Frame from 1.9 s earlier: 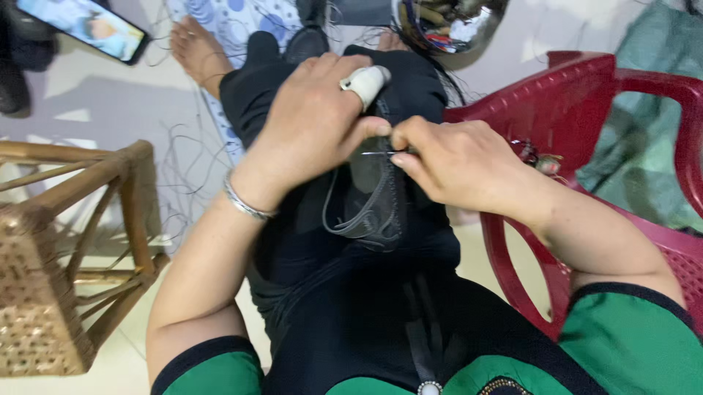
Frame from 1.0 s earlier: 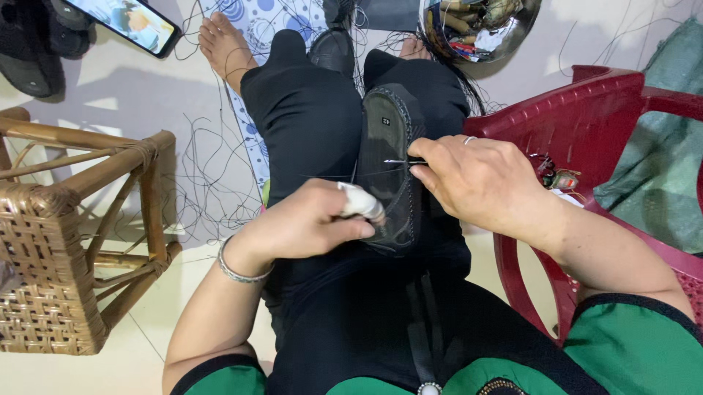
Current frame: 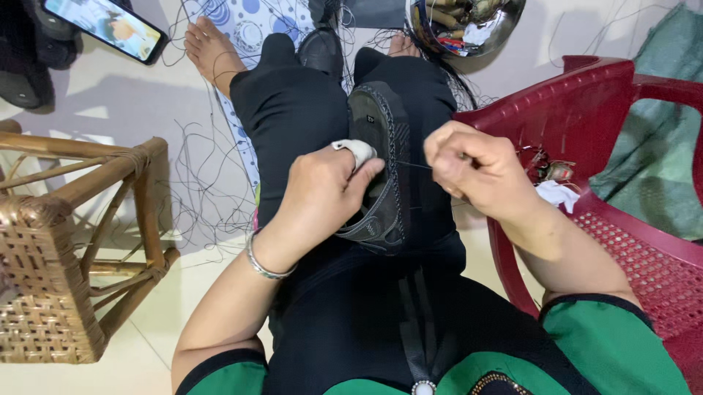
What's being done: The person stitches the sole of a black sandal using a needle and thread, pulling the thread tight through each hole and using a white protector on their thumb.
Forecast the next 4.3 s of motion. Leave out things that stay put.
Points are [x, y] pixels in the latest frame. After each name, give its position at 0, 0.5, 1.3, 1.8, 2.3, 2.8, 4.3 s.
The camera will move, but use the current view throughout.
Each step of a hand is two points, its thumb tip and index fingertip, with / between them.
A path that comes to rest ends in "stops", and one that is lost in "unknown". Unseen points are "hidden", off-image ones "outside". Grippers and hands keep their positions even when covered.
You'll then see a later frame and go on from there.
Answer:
stitching awl needle with handle: [466, 162] [410, 191] [463, 165] [463, 159] [428, 156] [427, 147] [436, 177]
dark stitching thread: [415, 166] [380, 181] [254, 135] [408, 171] [320, 165] hidden [373, 177]
left hand: [378, 165]/[351, 180] [366, 185]/[378, 162] [48, 55]/[99, 32] [418, 199]/[410, 166] [166, 130]/[154, 130] [390, 183]/[374, 101] [355, 171]/[350, 139]
right hand: [432, 162]/[437, 179] [383, 191]/[382, 184] [434, 170]/[418, 183] [428, 177]/[410, 164] [444, 162]/[410, 150] [444, 166]/[410, 144] [429, 185]/[401, 173]

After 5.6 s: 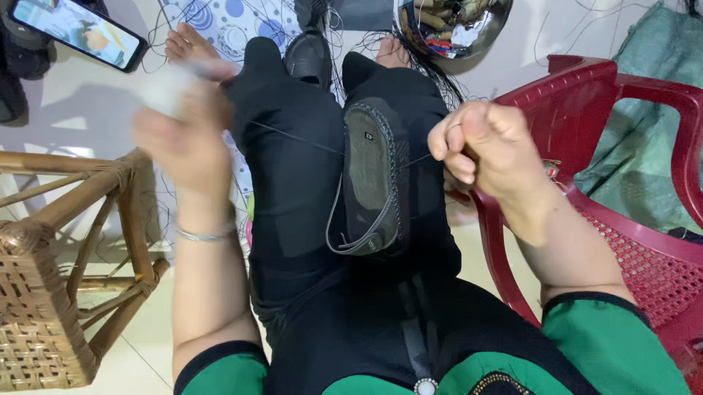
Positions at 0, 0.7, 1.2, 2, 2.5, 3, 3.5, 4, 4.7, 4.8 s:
black sandal with stitched sole: [373, 178] [373, 178] [381, 180] [381, 190] [380, 192] [385, 188] [379, 186] stops
stitching awl needle with handle: [472, 140] [432, 171] [442, 165] [409, 162] [407, 164] [477, 165] [433, 196] outside [458, 145] [476, 143]
dark stitching thread: [308, 142] [307, 166] [325, 174] [362, 190] [367, 169] [424, 173] [389, 190] [430, 170] [304, 144] [318, 147]
left hand: [193, 79]/[229, 78] [185, 119]/[171, 108] [402, 187]/[387, 108] [380, 228]/[344, 235] [396, 181]/[381, 184] [383, 165]/[362, 177] [375, 170]/[383, 174] [338, 221]/[303, 226] [141, 71]/[196, 80] [319, 126]/[307, 95]
right hand: [465, 119]/[452, 147] [447, 178]/[417, 164] [452, 190]/[411, 159] [408, 171]/[408, 155] [417, 170]/[409, 147] [451, 172]/[443, 182] [407, 193]/[392, 185] outside/[696, 27] [452, 120]/[448, 156] [468, 114]/[456, 155]

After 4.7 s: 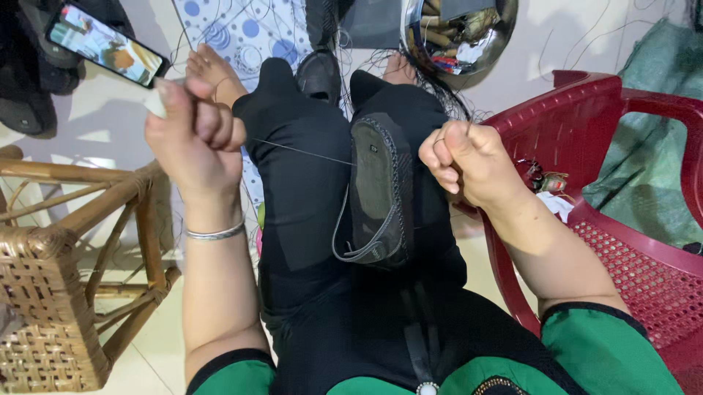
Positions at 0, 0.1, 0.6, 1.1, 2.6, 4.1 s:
stitching awl needle with handle: [457, 154] [473, 152] [445, 169] [450, 165] [442, 171] [426, 160]
dark stitching thread: [308, 154] [321, 156] [288, 168] hidden [365, 170] hidden
left hand: [158, 87]/[208, 95] [322, 136]/[311, 107] [116, 152]/[118, 164] [403, 196]/[382, 117] [336, 165]/[338, 148] [400, 214]/[402, 205]
right hand: [450, 130]/[448, 164] [465, 124]/[454, 163] [449, 182]/[422, 156] [455, 191]/[414, 158] [449, 175]/[421, 156] [420, 166]/[414, 141]

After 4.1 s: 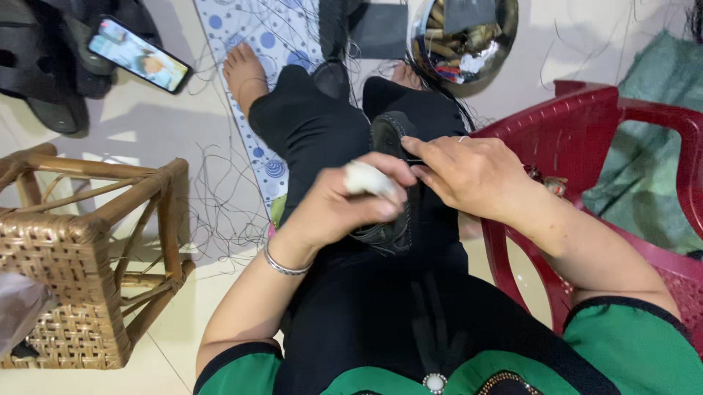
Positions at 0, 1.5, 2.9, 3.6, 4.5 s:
stitching awl needle with handle: [422, 162] [568, 112] [487, 146] [445, 163] [455, 166]
dark stitching thread: hidden [433, 155] [315, 170] hidden [403, 169]
left hand: [396, 208]/[398, 201] [351, 172]/[357, 182] [151, 142]/[158, 157] [413, 185]/[398, 116] [387, 168]/[394, 140]
right hand: [417, 168]/[412, 146] [559, 92]/[571, 99] [473, 160]/[462, 122] [462, 169]/[423, 160] [477, 171]/[448, 150]

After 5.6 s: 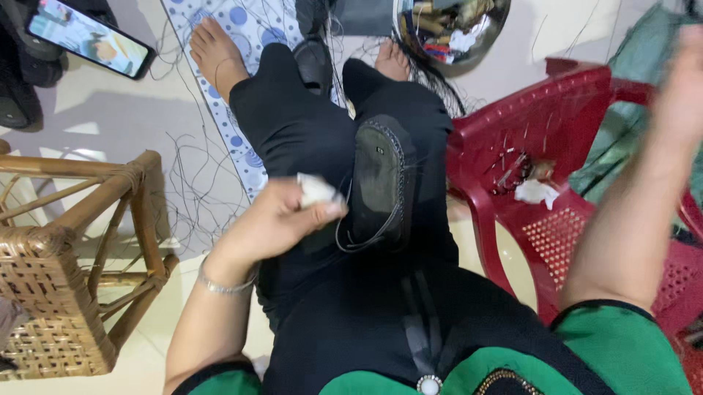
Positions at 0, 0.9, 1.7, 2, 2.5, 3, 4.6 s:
black sandal with stitched sole: [381, 181] [381, 181] [381, 181] [388, 183] [390, 183] [393, 190] [397, 199]
stitching awl needle with handle: hidden [495, 125] [450, 165] [453, 159] [426, 158] [450, 164] [483, 142]
dark stitching thread: [423, 162] [338, 146] [350, 170] [362, 170] [382, 171] [404, 172] [377, 158]
left hand: [336, 213]/[309, 222] [239, 75]/[260, 74] [308, 140]/[279, 105] [414, 189]/[388, 115] [372, 192]/[365, 202] [386, 171]/[386, 151] [285, 164]/[336, 150]

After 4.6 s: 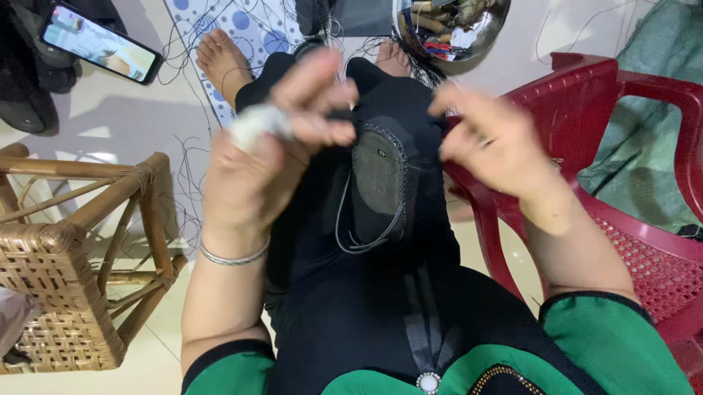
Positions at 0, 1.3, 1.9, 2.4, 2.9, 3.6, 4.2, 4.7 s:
black sandal with stitched sole: [379, 183] [382, 196] [374, 202] [369, 188] stops
stitching awl needle with handle: [479, 136] [424, 181] [430, 229] [489, 172] [430, 198] [394, 185] [401, 190] [499, 209]
dark stitching thread: [368, 148] [307, 159] [354, 240] [297, 191] hidden hidden [368, 194] [419, 195]
left hand: [267, 146]/[320, 135] [144, 214]/[128, 222] [323, 263]/[319, 251] [194, 212]/[156, 206] [387, 217]/[361, 136] [389, 213]/[357, 129] [369, 202]/[372, 191] [359, 187]/[360, 174]
right hand: [455, 133]/[456, 97] [389, 191]/[385, 121] [395, 202]/[413, 194] [457, 177]/[482, 131] [431, 199]/[404, 195] [404, 191]/[413, 184] [405, 196]/[401, 177] [459, 205]/[441, 187]

